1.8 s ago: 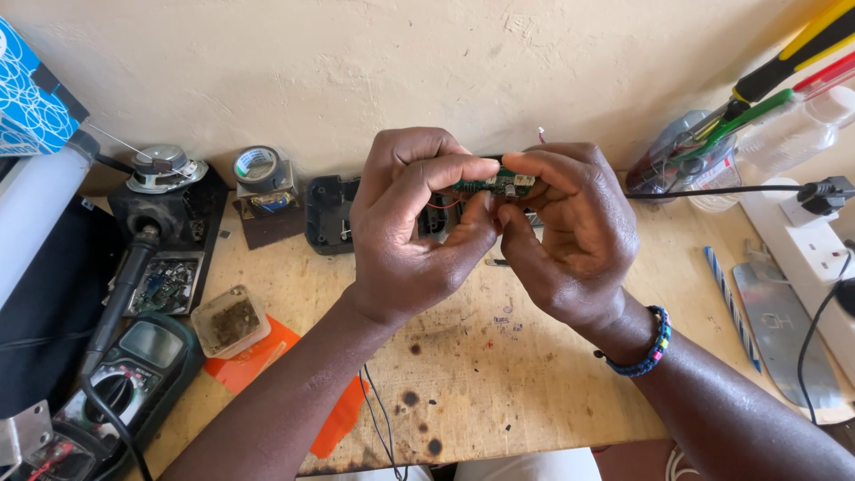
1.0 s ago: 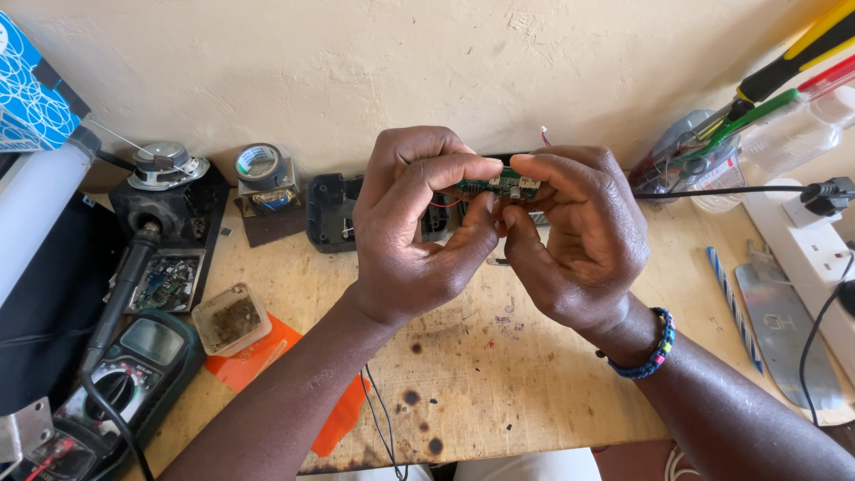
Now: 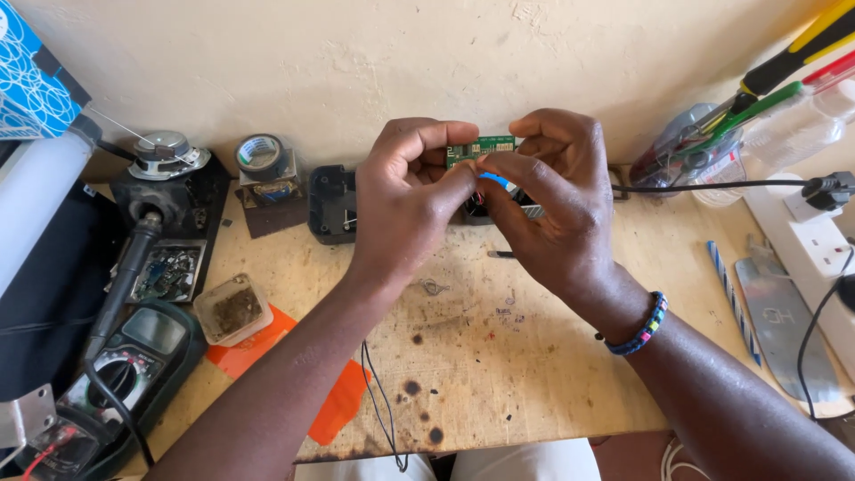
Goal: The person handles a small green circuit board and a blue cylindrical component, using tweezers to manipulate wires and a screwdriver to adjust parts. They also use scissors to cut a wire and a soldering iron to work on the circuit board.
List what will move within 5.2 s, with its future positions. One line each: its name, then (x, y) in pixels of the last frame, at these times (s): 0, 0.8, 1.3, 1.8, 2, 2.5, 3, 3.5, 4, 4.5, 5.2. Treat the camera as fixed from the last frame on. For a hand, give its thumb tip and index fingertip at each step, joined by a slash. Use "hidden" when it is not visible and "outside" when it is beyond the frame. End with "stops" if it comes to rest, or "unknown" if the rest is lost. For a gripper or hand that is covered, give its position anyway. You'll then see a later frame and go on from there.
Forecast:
small green circuit board: (478, 150) (494, 212) (472, 278) stops
blue cylindrical battery with wires: (493, 178) (489, 181) (475, 173) (485, 176) (490, 177) (500, 180) (482, 180) (470, 175) (471, 173) (470, 174) (484, 179)
metal tweezers: (504, 254) (504, 254) (504, 254) (504, 254) (504, 254) (504, 254) (469, 184) (438, 121) (432, 117) (440, 117) (515, 79)
left hand: (474, 169)/(476, 136) (477, 195)/(492, 192) (494, 246)/(492, 259) (499, 175)/(510, 169) (490, 173)/(504, 161) (483, 164)/(495, 154) (450, 145)/(457, 138) (449, 144)/(458, 139) (447, 140)/(461, 143) (447, 142)/(461, 144) (450, 141)/(462, 137)
right hand: (476, 172)/(482, 162) (508, 160)/(507, 156) (502, 175)/(499, 175) (516, 153)/(513, 156) (503, 162)/(497, 162) (543, 243)/(532, 234) (575, 247)/(577, 235) (483, 161)/(467, 131) (468, 139)/(454, 146) (465, 144)/(454, 151) (525, 95)/(505, 95)

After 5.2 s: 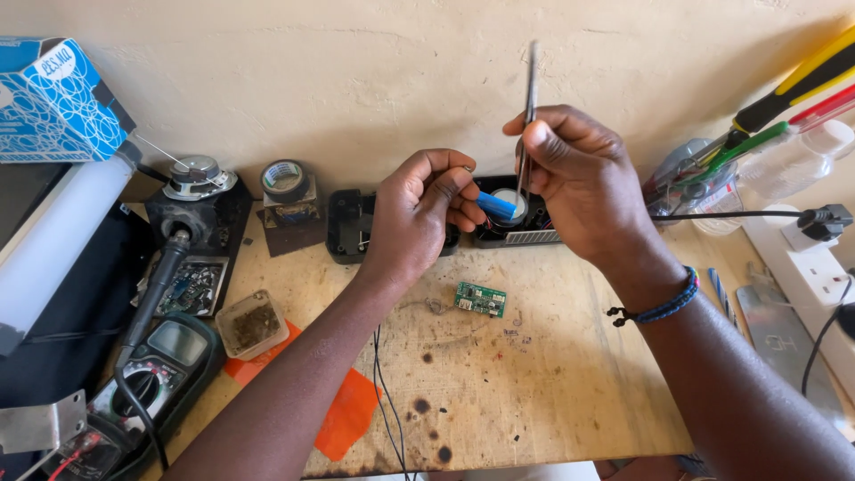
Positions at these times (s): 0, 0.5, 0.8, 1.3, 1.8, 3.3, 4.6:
metal tweezers: (528, 123) (521, 162) (490, 163) (474, 171) (473, 170) (476, 171) (479, 176)
left hand: (463, 170)/(474, 167) (454, 163)/(467, 160) (450, 159)/(463, 156) (453, 160)/(466, 158) (453, 158)/(465, 156) (453, 161)/(465, 161) (447, 161)/(458, 159)
right hand: (533, 131)/(515, 131) (530, 151)/(521, 143) (493, 179)/(492, 159) (478, 185)/(477, 161) (481, 181)/(480, 158) (482, 182)/(478, 158) (479, 185)/(475, 165)

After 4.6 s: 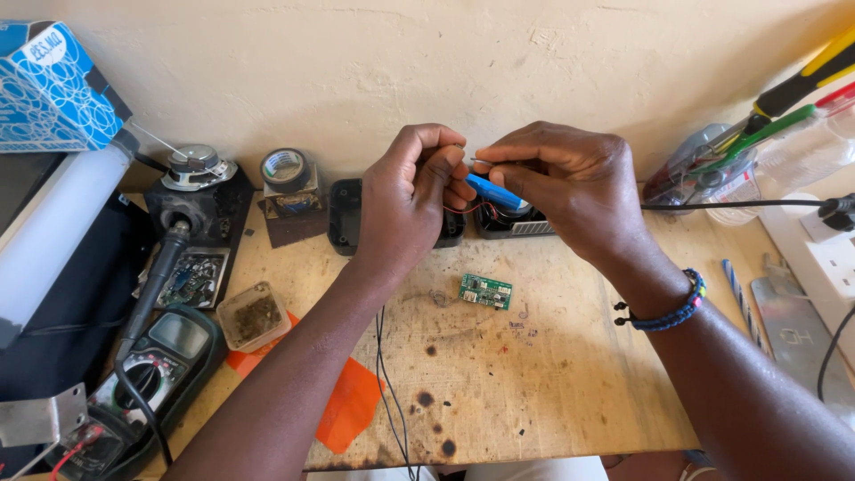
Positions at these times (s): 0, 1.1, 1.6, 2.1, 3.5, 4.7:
metal tweezers: (484, 163) (553, 323) stops
small metal scissors: hidden hidden hidden (715, 80) (488, 177) (505, 186)
left hand: (451, 148)/(462, 146) (456, 144)/(461, 138) (464, 151)/(471, 143) (469, 157)/(476, 150) (472, 166)/(474, 158) (473, 164)/(480, 164)
right hand: (484, 174)/(480, 152) (578, 193)/(581, 196) (675, 147)/(688, 172) (747, 63)/(756, 42) (516, 176)/(501, 181) (523, 210)/(504, 180)

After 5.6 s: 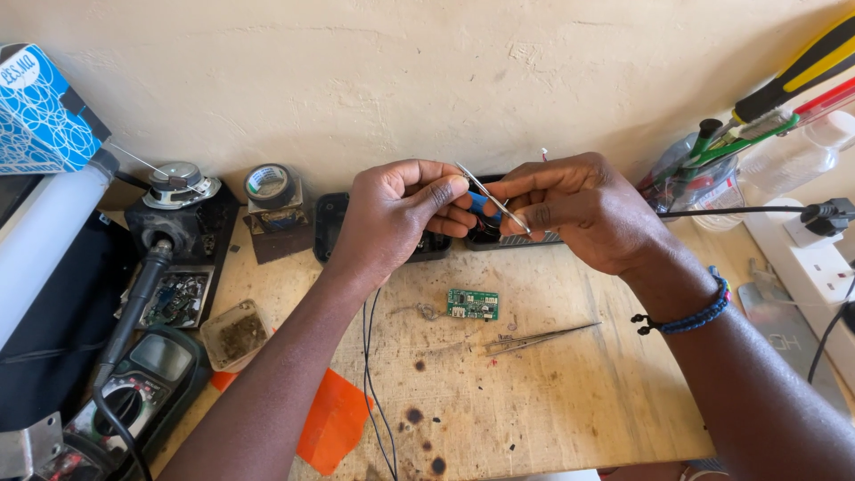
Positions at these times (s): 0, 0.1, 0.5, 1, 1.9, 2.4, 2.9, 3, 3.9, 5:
blue cylindrical battery with wires: (481, 204) (481, 204) (485, 206) (489, 209) (488, 209) (484, 206) (484, 203) (491, 211) (499, 206) (497, 206)
small metal scissors: (494, 200) (495, 201) (497, 199) (510, 206) (512, 217) (510, 219) (510, 221) (514, 213) (677, 88) (727, 132)
left hand: (463, 182)/(467, 179) (464, 181)/(468, 179) (465, 180)/(470, 180) (472, 199)/(475, 198) (475, 207)/(478, 205) (476, 210)/(479, 210) (477, 215)/(480, 214) (477, 208)/(480, 209) (480, 214)/(486, 216) (480, 214)/(486, 216)
right hand: (509, 223)/(489, 190) (509, 223)/(488, 190) (506, 221)/(488, 188) (533, 228)/(506, 195) (533, 238)/(510, 210) (531, 239)/(507, 207) (532, 241)/(512, 212) (531, 231)/(515, 206) (711, 144)/(675, 98) (752, 102)/(720, 111)

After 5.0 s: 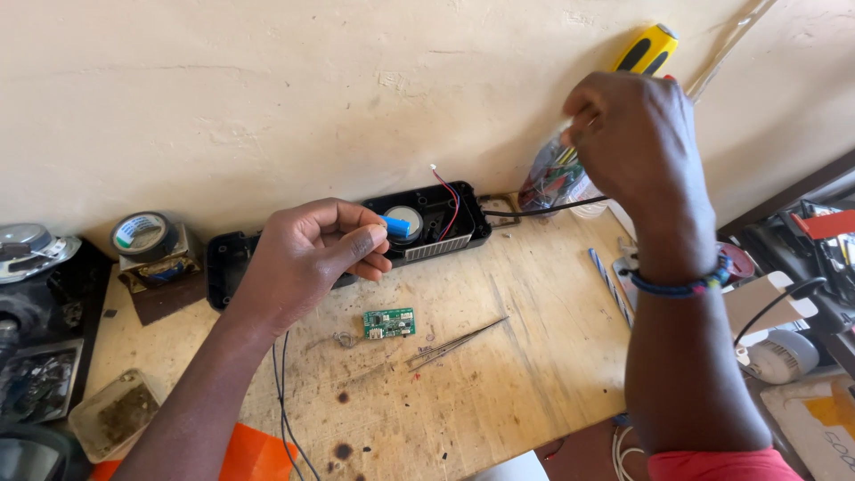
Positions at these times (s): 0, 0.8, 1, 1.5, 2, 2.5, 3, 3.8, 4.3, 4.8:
blue cylindrical battery with wires: (394, 226) (385, 228) (382, 227) (387, 226) (384, 230) (386, 227) (388, 224) (380, 227) (375, 230) (388, 228)
metal tweezers: (460, 342) (439, 315) (487, 162) (571, 145) (557, 153) (557, 153) (557, 153) (550, 154) (399, 257) (472, 146)
left hand: (379, 236)/(386, 237) (362, 219)/(367, 216) (357, 213)/(366, 216) (363, 218)/(370, 220) (360, 217)/(368, 215) (369, 225)/(375, 218) (366, 219)/(371, 216) (351, 214)/(358, 214) (347, 216)/(353, 208) (371, 223)/(380, 213)
right hand: (589, 112)/(569, 120) (455, 310)/(444, 306) (509, 170)/(499, 160) (580, 137)/(589, 136) (379, 200)/(382, 185) (374, 221)/(375, 204) (416, 163)/(412, 161) (581, 110)/(576, 95) (399, 274)/(415, 266) (422, 184)/(468, 150)

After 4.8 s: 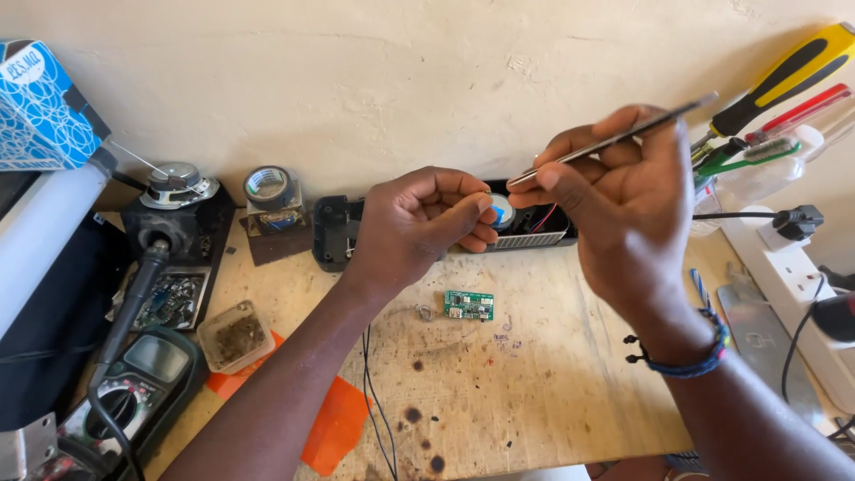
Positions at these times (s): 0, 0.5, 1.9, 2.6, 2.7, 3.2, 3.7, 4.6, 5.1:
metal tweezers: (611, 139) (573, 249) (566, 252) (564, 259) (565, 260) (566, 261) (568, 268) (572, 272) (639, 169)
right hand: (545, 172)/(604, 143) (517, 216)/(542, 225) (514, 222)/(542, 239) (510, 225)/(529, 244) (512, 225)/(531, 244) (517, 231)/(539, 243) (513, 230)/(530, 241) (519, 224)/(538, 244) (592, 148)/(634, 142)

